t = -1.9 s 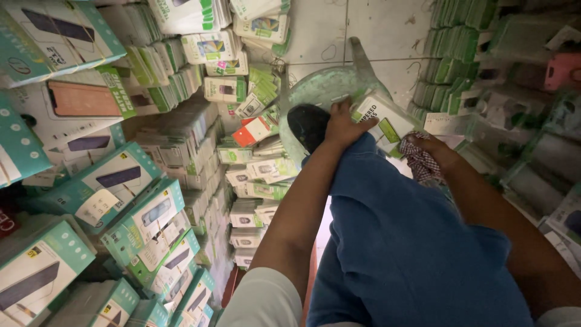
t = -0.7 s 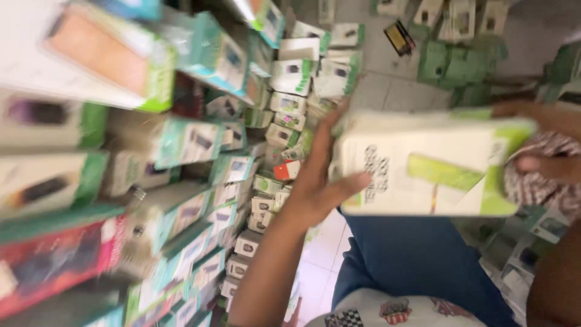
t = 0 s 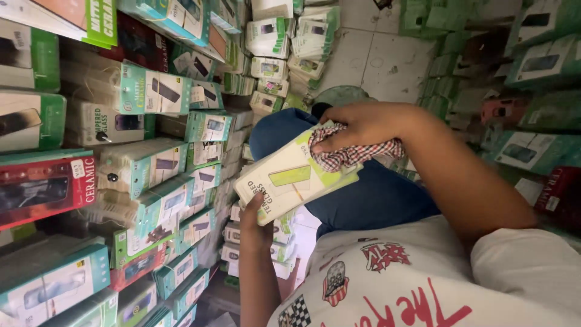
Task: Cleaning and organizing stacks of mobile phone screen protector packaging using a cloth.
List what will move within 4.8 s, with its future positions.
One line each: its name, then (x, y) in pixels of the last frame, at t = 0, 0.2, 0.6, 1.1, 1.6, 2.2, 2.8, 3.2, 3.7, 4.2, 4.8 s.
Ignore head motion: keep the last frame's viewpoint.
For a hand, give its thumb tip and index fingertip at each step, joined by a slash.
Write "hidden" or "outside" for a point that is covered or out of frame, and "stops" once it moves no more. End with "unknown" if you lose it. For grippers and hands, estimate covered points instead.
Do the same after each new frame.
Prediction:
red and white checkered cloth: (350, 152) (343, 151) (361, 143) (367, 137) (360, 153) (362, 161) (345, 228) (342, 129) (372, 10) (355, 48) (344, 68)
stack of green and white screen protector packs: (298, 177) (294, 178) (288, 174) (294, 168) (289, 177) (294, 178) (235, 239) (251, 254) (300, 164) (304, 221) (318, 267)
left hand: (261, 195)/(260, 185) (262, 198)/(262, 189) (254, 200)/(246, 180) (257, 197)/(247, 178) (254, 197)/(243, 176) (271, 210)/(260, 186) (209, 293)/(210, 260) (249, 309)/(238, 278) (320, 205)/(312, 193) (339, 246)/(326, 242) (357, 289)/(337, 284)
right hand: (316, 153)/(323, 131) (308, 154)/(312, 136) (334, 134)/(328, 122) (340, 118)/(323, 105) (341, 140)/(316, 121) (337, 149)/(320, 126) (326, 224)/(272, 169) (311, 122)/(271, 120) (341, 22)/(348, 45) (360, 50)/(376, 59) (356, 55)/(340, 74)

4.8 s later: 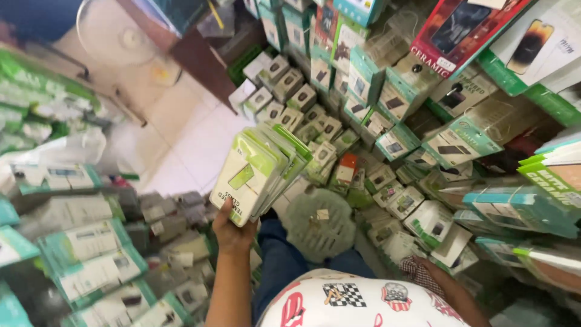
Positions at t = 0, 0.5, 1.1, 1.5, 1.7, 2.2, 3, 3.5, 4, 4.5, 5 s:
red and white checkered cloth: (419, 274) (432, 268) (399, 272) (391, 268) (383, 262) (374, 262) (412, 253) (421, 253) (416, 254) (362, 270) (314, 283)
stack of green and white screen protector packs: (259, 173) (266, 232) (251, 245) (323, 249) (322, 243) (312, 250) (312, 255) (314, 260) (294, 273) (273, 287) (273, 287)
tempered glass pack with green phone picture: hidden hidden hidden hidden hidden hidden (312, 255) (314, 258) (331, 274) (300, 293) (290, 235)
left hand: (229, 203)/(236, 181) (245, 273)/(245, 245) (216, 293)/(215, 271) (298, 259)/(286, 231) (301, 257)/(290, 230) (291, 261)/(276, 234) (303, 294)/(282, 241) (304, 289)/(284, 242) (312, 300)/(302, 249) outside/(323, 241) (267, 265)/(321, 226)
right hand: (427, 293)/(415, 267) (425, 246)/(414, 258) (385, 249)/(353, 239) (376, 246)/(364, 220) (369, 241)/(362, 216) (353, 248)/(347, 218) (397, 234)/(384, 217) (411, 231)/(392, 217) (409, 260)/(396, 206) (342, 257)/(333, 222) (317, 304)/(312, 287)

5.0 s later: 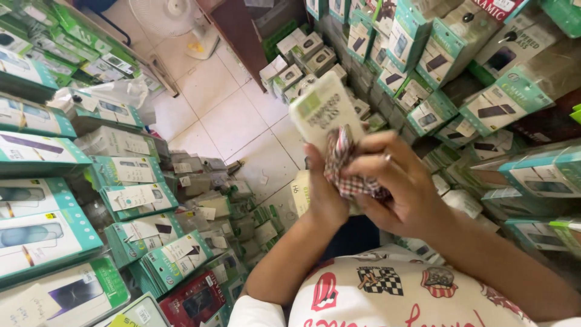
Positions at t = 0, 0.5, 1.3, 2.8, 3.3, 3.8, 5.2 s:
red and white checkered cloth: (350, 168) (375, 123) (402, 138) hidden hidden (390, 117) (397, 127)
tempered glass pack with green phone picture: (330, 127) (365, 177) (352, 152) (386, 167) (372, 145) (384, 154) (371, 156)
left hand: (305, 150)/(361, 126) (337, 155)/(376, 144) (340, 150)/(340, 128) (382, 171)/(399, 135) (369, 166)/(369, 131) (368, 182)/(374, 161) (358, 178)/(360, 168)
right hand: (350, 190)/(348, 170) (371, 134)/(373, 119) (385, 157)/(399, 120) unknown

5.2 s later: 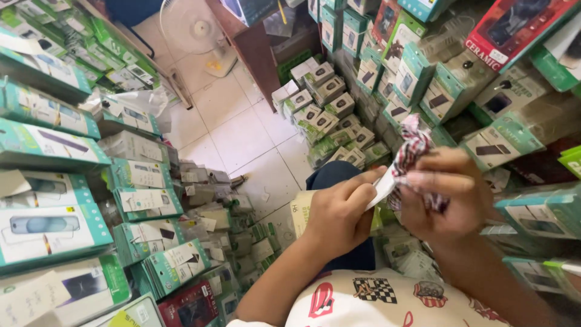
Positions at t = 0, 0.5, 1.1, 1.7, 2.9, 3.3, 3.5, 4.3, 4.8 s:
red and white checkered cloth: (414, 159) (409, 179) (404, 146) (390, 182) hidden (464, 90) (449, 121) (421, 226) (444, 214)
stack of green and white screen protector packs: (307, 213) (307, 213) (307, 213) (307, 213) (307, 213) (307, 213) (307, 213) (347, 218) (317, 222)
tempered glass pack with green phone picture: (385, 184) (384, 168) (378, 177) (363, 133) (462, 13) hidden hidden hidden hidden
tempered glass pack with orange phone picture: (307, 212) (307, 212) (307, 212) (307, 212) (307, 212) (307, 212) (307, 212) (346, 214) (367, 206)
left hand: (371, 205)/(374, 195) (378, 208)/(373, 188) (373, 190)/(381, 163) (365, 175)/(369, 133) outside (431, 49)/(451, 28) (398, 90)/(408, 74) (340, 244)/(336, 193) (350, 228)/(363, 170)
right hand: (398, 184)/(418, 178) (376, 190)/(404, 147) (396, 153)/(408, 151) (367, 184)/(383, 145) (492, 1)/outside (460, 67)/(470, 30) (438, 107)/(440, 79) (406, 229)/(393, 194) (420, 213)/(411, 180)

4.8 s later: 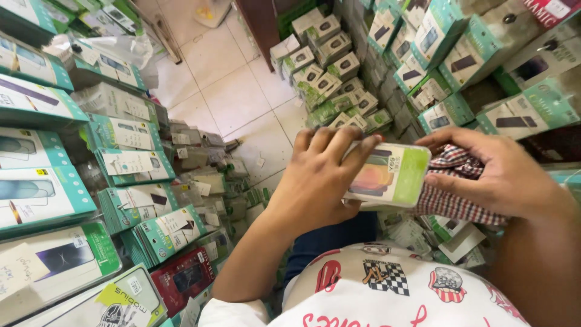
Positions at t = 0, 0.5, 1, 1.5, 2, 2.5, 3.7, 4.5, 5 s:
red and white checkered cloth: (458, 186) (433, 152) (376, 147) (394, 131) (375, 137) (404, 115) (507, 106) (541, 119) (445, 159)
tempered glass pack with orange phone picture: (381, 174) (367, 128) (350, 113) (360, 138) (369, 120) (363, 137) (433, 157) (411, 170) (422, 174)
left hand: (353, 198)/(374, 133) (353, 159)/(359, 120) (316, 133)/(379, 121) (333, 133)/(380, 121) (353, 118)/(396, 117) (346, 122)/(378, 132) (414, 179)/(440, 149) (426, 184)/(389, 142) (423, 192)/(427, 175)
right hand: (431, 184)/(425, 147) (418, 174)/(428, 172) (371, 175)/(374, 149) (382, 161)/(372, 136) (356, 172)/(351, 136) (384, 148)/(380, 127) (579, 92)/(523, 83) outside (463, 137)/(456, 131)

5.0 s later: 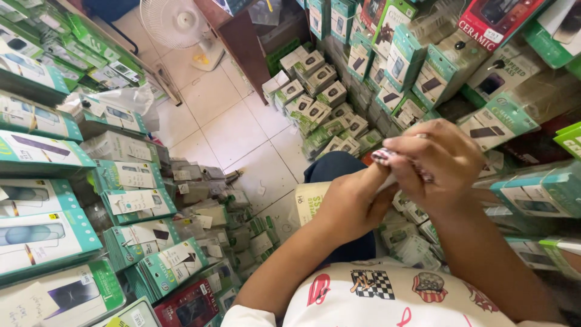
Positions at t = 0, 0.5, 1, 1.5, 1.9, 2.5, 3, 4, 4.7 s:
red and white checkered cloth: (399, 161) (416, 155) (471, 129) (413, 148) (432, 129) (430, 126) (417, 175) (426, 163) (421, 156)
tempered glass pack with orange phone picture: (389, 177) (384, 153) (361, 146) (371, 163) (374, 166) (374, 162) (379, 174) (386, 153) (383, 150)
left hand: (389, 193)/(389, 177) (386, 191)/(387, 168) (362, 166)/(363, 127) (360, 182)/(376, 144) (363, 181)/(374, 149) (363, 176)/(375, 148) (372, 183)/(346, 125) (362, 175)/(373, 150) (366, 176)/(375, 152)
right hand: (409, 141)/(405, 137) (389, 177)/(406, 127) (451, 117)/(470, 111) (398, 135)/(409, 130) (408, 126)/(418, 121) (417, 121)/(425, 113) (394, 174)/(407, 143) (410, 140)/(420, 134) (405, 145)/(407, 134)

